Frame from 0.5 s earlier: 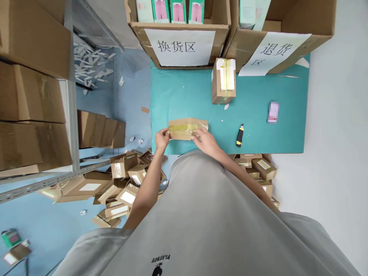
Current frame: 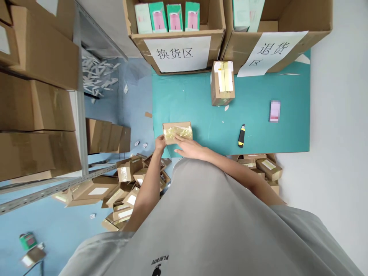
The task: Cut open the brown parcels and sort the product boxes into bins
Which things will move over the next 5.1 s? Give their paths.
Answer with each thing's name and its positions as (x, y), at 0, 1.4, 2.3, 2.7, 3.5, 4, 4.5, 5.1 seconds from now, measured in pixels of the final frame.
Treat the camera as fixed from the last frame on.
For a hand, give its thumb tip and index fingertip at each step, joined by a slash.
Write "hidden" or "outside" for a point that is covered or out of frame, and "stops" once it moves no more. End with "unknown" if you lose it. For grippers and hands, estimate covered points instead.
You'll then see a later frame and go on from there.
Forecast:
small brown taped parcel: (177, 133) (203, 126) stops
larger brown parcel with white labels: (223, 83) (223, 83) (219, 82) (211, 78) (209, 76) stops
black and yellow utility knife: (241, 136) (241, 136) (241, 136) (241, 136) (241, 131) (226, 131) (209, 132) (201, 132)
left hand: (171, 135)/(171, 135) (190, 140)/(188, 135) (215, 102)/(210, 95) (202, 84)/(196, 75) (198, 123)/(187, 116) (199, 132)/(192, 120) (196, 135)/(194, 124) (196, 136)/(194, 124)
right hand: (174, 151)/(168, 139) (214, 134)/(216, 132) (226, 91)/(228, 91) (197, 96)/(197, 95) (237, 133)/(240, 129) (224, 123)/(221, 126) (206, 132)/(207, 132) (197, 133)/(200, 132)

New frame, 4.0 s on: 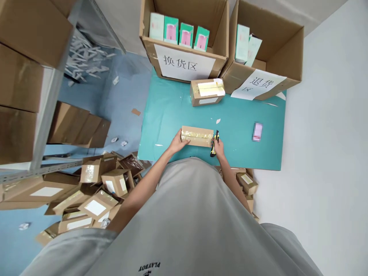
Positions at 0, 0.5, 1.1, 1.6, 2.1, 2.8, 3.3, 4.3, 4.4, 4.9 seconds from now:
small brown taped parcel: (197, 136) (196, 137) (195, 136) (195, 137) (198, 138) (196, 138) (188, 137) (196, 141) stops
black and yellow utility knife: (214, 143) (199, 142) (193, 140) (209, 137) (224, 142) (232, 141) (211, 149) (195, 151) (193, 150) (188, 149)
left hand: (190, 140)/(185, 127) (187, 143)/(186, 131) (186, 143)/(186, 132) (186, 141)/(186, 132) (187, 141)/(186, 131) (184, 139)/(183, 130) (173, 138)/(170, 128) (189, 137)/(189, 134) stops
right hand: (214, 135)/(211, 138) (197, 141)/(198, 141) (188, 140)/(191, 140) (207, 138)/(206, 138) (218, 142)/(219, 142) (226, 141)/(227, 145) (205, 144)/(207, 145) (194, 152)/(195, 147) (191, 152)/(194, 146) (187, 151)/(191, 146)

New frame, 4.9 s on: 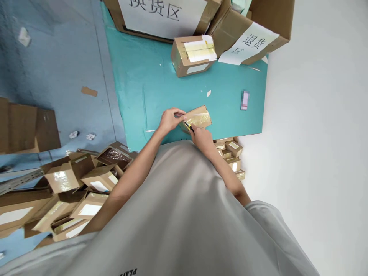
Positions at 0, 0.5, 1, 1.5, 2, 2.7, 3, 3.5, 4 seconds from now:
small brown taped parcel: (195, 120) (196, 120) (197, 119) (198, 115) (197, 115) (199, 115) (196, 116) (179, 121) (195, 119)
black and yellow utility knife: (190, 128) (193, 135) (215, 128) (213, 122) (211, 120) (213, 119) (212, 129) (200, 124) (215, 122)
left hand: (188, 117)/(185, 114) (184, 117)/(184, 115) (186, 115)/(186, 110) (208, 120)/(209, 116) (206, 120)/(208, 117) (207, 121)/(210, 117) (204, 122)/(206, 117) (177, 125)/(171, 116) (184, 121)/(179, 113)
right hand: (190, 130)/(191, 125) (195, 140)/(195, 138) (213, 123)/(209, 125) (214, 123)/(211, 118) (212, 124)/(212, 120) (215, 125)/(212, 124) (213, 130)/(210, 131) (197, 117)/(197, 121) (212, 117)/(210, 119)

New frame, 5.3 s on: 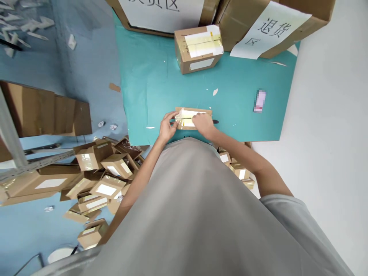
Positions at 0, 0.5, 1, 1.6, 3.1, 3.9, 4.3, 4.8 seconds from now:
small brown taped parcel: (193, 119) (196, 122) (182, 121) (200, 120) stops
black and yellow utility knife: (201, 120) (227, 128) (209, 128) (220, 117) (196, 131) (192, 130) stops
left hand: (180, 120)/(179, 113) (182, 120)/(180, 114) (163, 115)/(160, 110) (185, 114)/(186, 112) (189, 116)/(189, 115) (187, 115)/(188, 115) (189, 116)/(189, 115) (189, 117)/(190, 118)
right hand: (197, 120)/(194, 121) (222, 128)/(218, 129) (201, 121)/(205, 127) (214, 114)/(215, 117) (195, 133)/(196, 127) (194, 133)/(194, 131) (193, 132)/(194, 129) (195, 133)/(192, 133)

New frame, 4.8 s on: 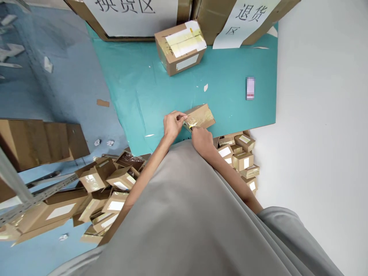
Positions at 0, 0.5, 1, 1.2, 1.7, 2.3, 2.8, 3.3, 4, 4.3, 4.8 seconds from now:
small brown taped parcel: (199, 118) (201, 119) (202, 122) (207, 123) (206, 119) (206, 122) (206, 122) (208, 121) (185, 124) (177, 127) (186, 122)
black and yellow utility knife: (191, 129) (196, 134) (217, 124) (220, 126) (218, 128) (216, 128) (216, 128) (219, 134) (226, 122) stops
left hand: (186, 116)/(187, 117) (186, 115)/(187, 114) (187, 121)/(188, 111) (200, 121)/(202, 111) (211, 128)/(213, 122) (211, 129)/(212, 123) (210, 129)/(211, 124) (211, 128)/(210, 119) (171, 133)/(165, 123) (158, 131)/(156, 126) (179, 131)/(171, 123)
right hand: (195, 131)/(192, 132) (200, 137)/(199, 136) (216, 122)/(213, 122) (219, 126)/(216, 124) (220, 129)/(216, 124) (219, 130)/(216, 130) (218, 132)/(214, 133) (222, 137)/(220, 135) (202, 119)/(198, 119) (192, 123)/(187, 122) (198, 108)/(197, 103)

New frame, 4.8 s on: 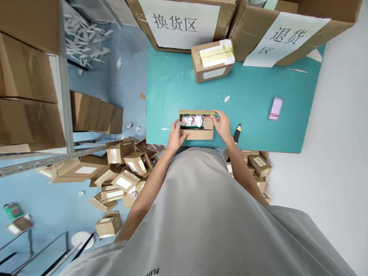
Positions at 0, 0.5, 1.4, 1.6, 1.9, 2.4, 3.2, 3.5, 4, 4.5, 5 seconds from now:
crumpled white packing paper: (193, 121) (193, 121) (193, 121) (196, 120) (195, 122) (174, 93) (188, 80) stops
green and pink product box: (194, 127) (194, 127) (194, 127) (194, 127) (194, 127) (194, 127) (196, 122) (197, 123) (202, 116) (216, 102) (212, 103)
left hand: (188, 132)/(184, 123) (187, 131)/(188, 129) (186, 132)/(186, 127) (188, 128)/(185, 114) (194, 127)/(194, 115) (180, 103)/(177, 88) (187, 126)/(193, 117) (185, 125)/(192, 117) (185, 124)/(189, 109) (193, 118)/(190, 117) (197, 123)/(189, 117)
right hand: (212, 115)/(212, 110) (212, 107)/(210, 109) (218, 127)/(214, 121) (204, 124)/(204, 114) (198, 126)/(196, 114) (179, 101)/(178, 83) (207, 126)/(204, 120) (210, 127)/(206, 120) (214, 123)/(212, 113) (220, 83)/(216, 78) (219, 81)/(216, 80)

